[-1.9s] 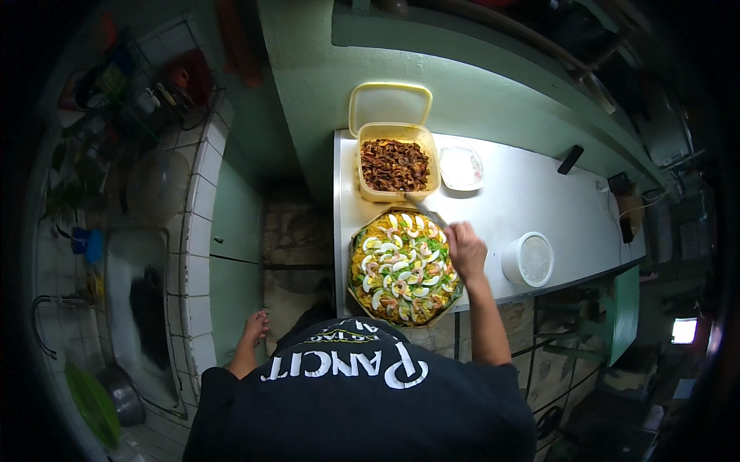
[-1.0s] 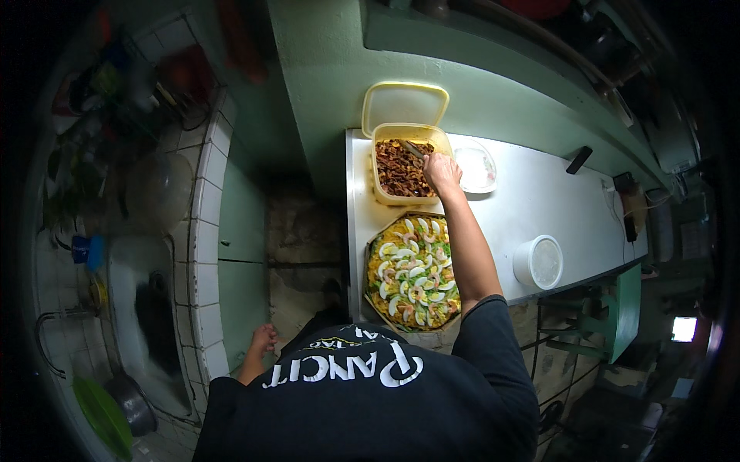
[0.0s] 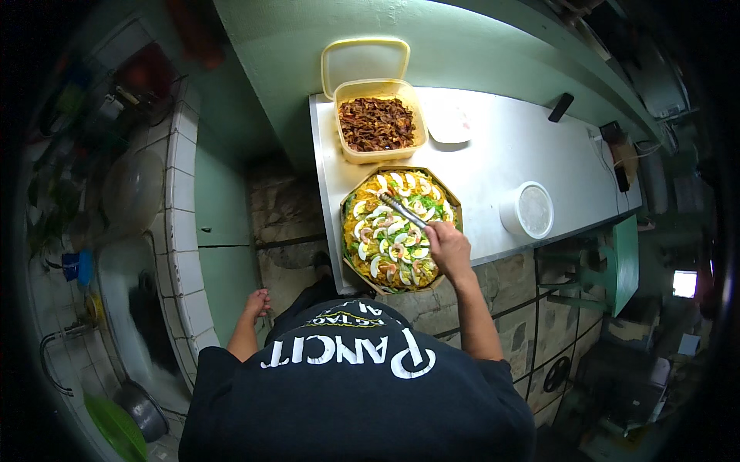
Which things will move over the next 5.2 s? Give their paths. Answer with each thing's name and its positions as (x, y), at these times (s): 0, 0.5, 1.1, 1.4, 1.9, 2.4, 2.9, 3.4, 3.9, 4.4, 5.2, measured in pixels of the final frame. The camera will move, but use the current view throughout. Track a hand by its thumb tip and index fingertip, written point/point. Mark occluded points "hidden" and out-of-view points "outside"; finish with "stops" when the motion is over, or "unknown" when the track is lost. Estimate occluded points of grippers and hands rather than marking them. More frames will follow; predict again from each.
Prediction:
metal tongs: (408, 215) (370, 119) (401, 219) (395, 250) (416, 146) (382, 125) (426, 146) (438, 235) (439, 137) (436, 128) (449, 208)
left hand: (265, 291)/(268, 291) (262, 308)/(266, 308) (264, 304)/(268, 304) (268, 293)/(271, 294) (262, 305)/(266, 305) (256, 306)/(260, 305) (260, 302)/(264, 303) (265, 289)/(269, 289) (262, 299)/(265, 299) (258, 302)/(261, 304) (267, 286)/(270, 286)
right hand: (428, 228)/(431, 229) (386, 126)/(386, 124) (426, 226)/(428, 225) (419, 261)/(421, 258) (429, 156)/(435, 158) (398, 127)/(401, 127) (448, 157)/(447, 158) (459, 248)/(459, 248) (450, 144)/(455, 149) (450, 134)/(454, 138) (464, 219)/(465, 221)

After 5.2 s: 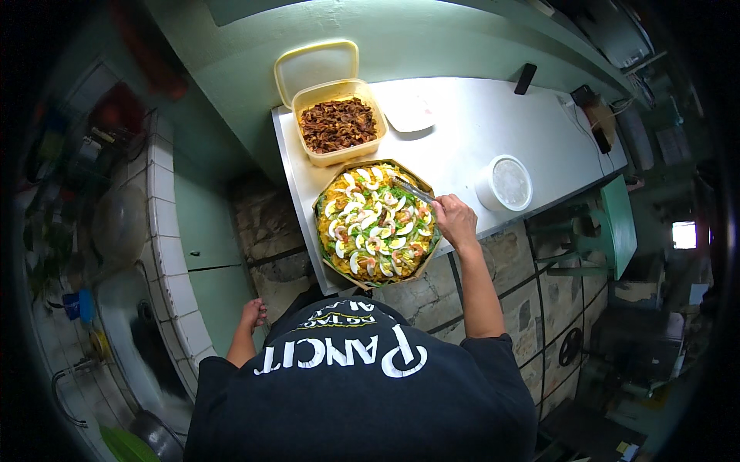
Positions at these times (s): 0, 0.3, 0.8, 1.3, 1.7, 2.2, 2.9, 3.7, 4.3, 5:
metal tongs: (420, 194) (422, 166) (380, 123) (416, 159) (438, 222) (400, 149) (381, 133) (458, 232) (449, 246) (423, 214)
left hand: (260, 300)/(263, 300) (258, 311)/(261, 312) (253, 320)/(256, 319) (254, 307)/(257, 307) (261, 297)/(263, 298) (257, 308)/(261, 308) (255, 308)/(260, 309) (260, 311)/(263, 312) (262, 300)/(265, 301) (263, 297)/(266, 297)
right hand: (437, 202)/(439, 205) (444, 172)/(445, 175) (393, 125)/(401, 129) (438, 172)/(439, 173) (447, 239)/(452, 233) (416, 158)/(418, 160) (394, 134)/(401, 140) (479, 235)/(482, 239) (467, 259)/(467, 260) (448, 230)/(447, 230)

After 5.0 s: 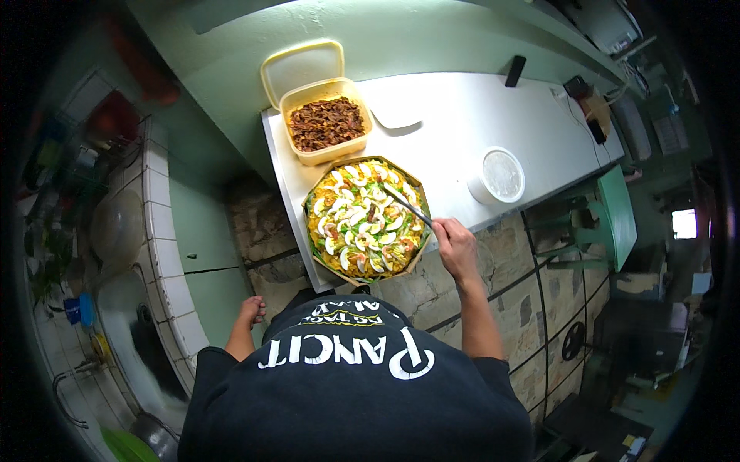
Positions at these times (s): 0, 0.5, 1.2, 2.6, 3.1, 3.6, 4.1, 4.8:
metal tongs: (412, 208) (322, 121) (332, 110) (349, 111) (355, 111) (399, 241) (393, 267) (374, 221)
left hand: (259, 297)/(263, 297) (251, 319)/(253, 318) (245, 310)/(248, 311) (253, 327)/(257, 326) (254, 315)/(258, 315) (258, 315)/(261, 315) (261, 304)/(264, 305) (254, 321)/(257, 320)
right hand: (437, 223)/(436, 223) (335, 125)/(338, 124) (347, 113)/(349, 108) (362, 112)/(369, 114) (367, 113)/(375, 116) (427, 251)/(427, 247) (415, 278)/(416, 272) (403, 228)/(401, 219)

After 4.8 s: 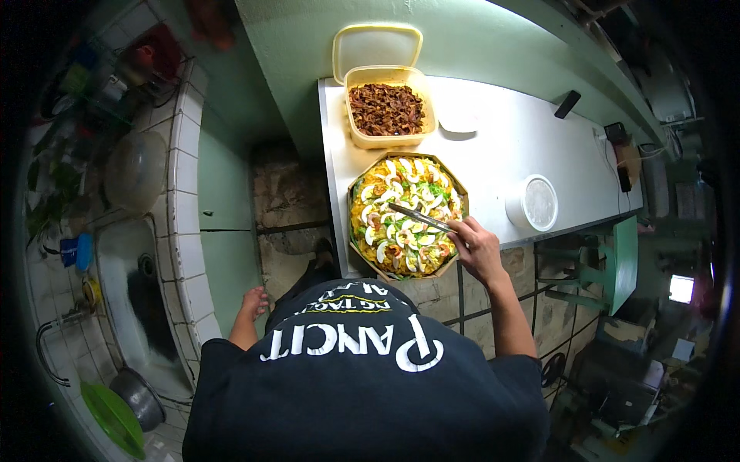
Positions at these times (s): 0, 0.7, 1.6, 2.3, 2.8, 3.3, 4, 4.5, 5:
metal tongs: (423, 218) (416, 120) (469, 265) (435, 125) (463, 141) (461, 264) (405, 126) (431, 98) (440, 124)
left hand: (261, 288)/(264, 288) (260, 281)/(262, 282) (273, 266)/(275, 267) (264, 276)/(266, 278) (262, 267)/(265, 268) (275, 263)/(276, 265) (263, 275)/(266, 276) (252, 275)/(255, 277) (255, 258)/(259, 259)
right hand: (451, 232)/(450, 223) (428, 120)/(436, 122) (491, 283)/(491, 279) (444, 125)/(449, 127) (488, 151)/(488, 153) (476, 273)/(479, 273) (423, 126)/(422, 128) (444, 101)/(444, 100) (452, 127)/(459, 126)

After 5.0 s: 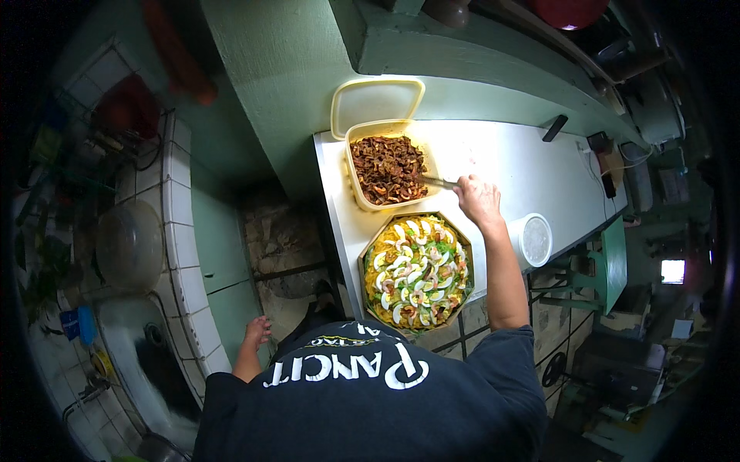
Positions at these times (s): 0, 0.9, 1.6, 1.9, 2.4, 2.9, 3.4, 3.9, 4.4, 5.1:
metal tongs: (443, 184) (483, 216) (467, 271) (473, 251) (417, 175) (444, 193) (445, 264) (441, 179) (448, 180) (442, 285)
left hand: (263, 318)/(266, 316) (269, 324)/(271, 324) (286, 326)/(288, 326) (277, 344)/(278, 343) (270, 338)/(272, 337) (274, 337)/(276, 335) (276, 334)/(278, 333) (274, 339)/(276, 338) (272, 339)/(274, 338) (278, 335)/(280, 334)
right hand: (456, 187)/(462, 184) (504, 237)/(503, 234) (486, 284)/(484, 281) (492, 266)/(491, 263) (429, 179)/(433, 180) (463, 204)/(462, 204) (466, 276)/(466, 274) (454, 186)/(456, 189) (466, 187)/(466, 190) (460, 296)/(460, 294)

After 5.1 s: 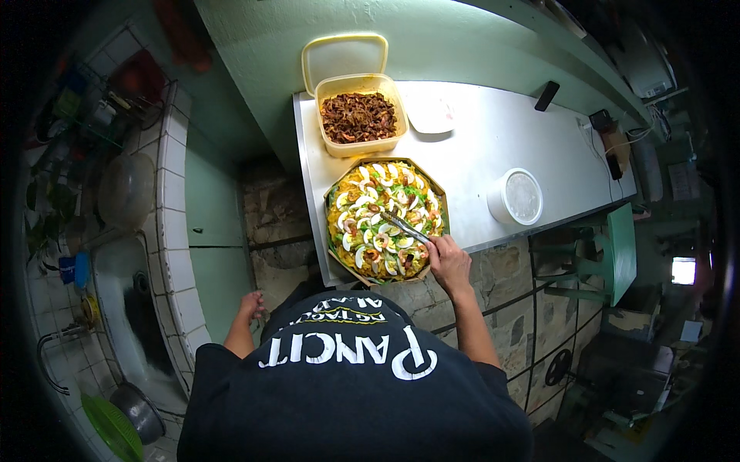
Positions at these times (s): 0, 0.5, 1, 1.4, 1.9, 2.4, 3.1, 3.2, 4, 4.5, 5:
metal tongs: (410, 231) (408, 127) (390, 107) (414, 207) (413, 226) (397, 106) (388, 93) (379, 89) (431, 257) (437, 137) (393, 127)
left hand: (258, 292)/(262, 293) (256, 297)/(260, 299) (249, 299)/(253, 300) (256, 294)/(259, 294) (258, 293)/(262, 293) (250, 300)/(253, 299) (246, 297)/(249, 296) (246, 306)/(248, 306) (264, 280)/(266, 282) (259, 290)/(262, 291) (249, 301)/(252, 302)
right hand: (430, 243)/(432, 242) (425, 138)/(429, 138) (406, 113)/(410, 114) (441, 212)/(446, 215) (436, 231)/(441, 233) (404, 111)/(410, 109) (398, 93)/(400, 92) (396, 92)/(399, 92) (453, 268)/(453, 265) (453, 149)/(455, 149) (402, 125)/(407, 128)

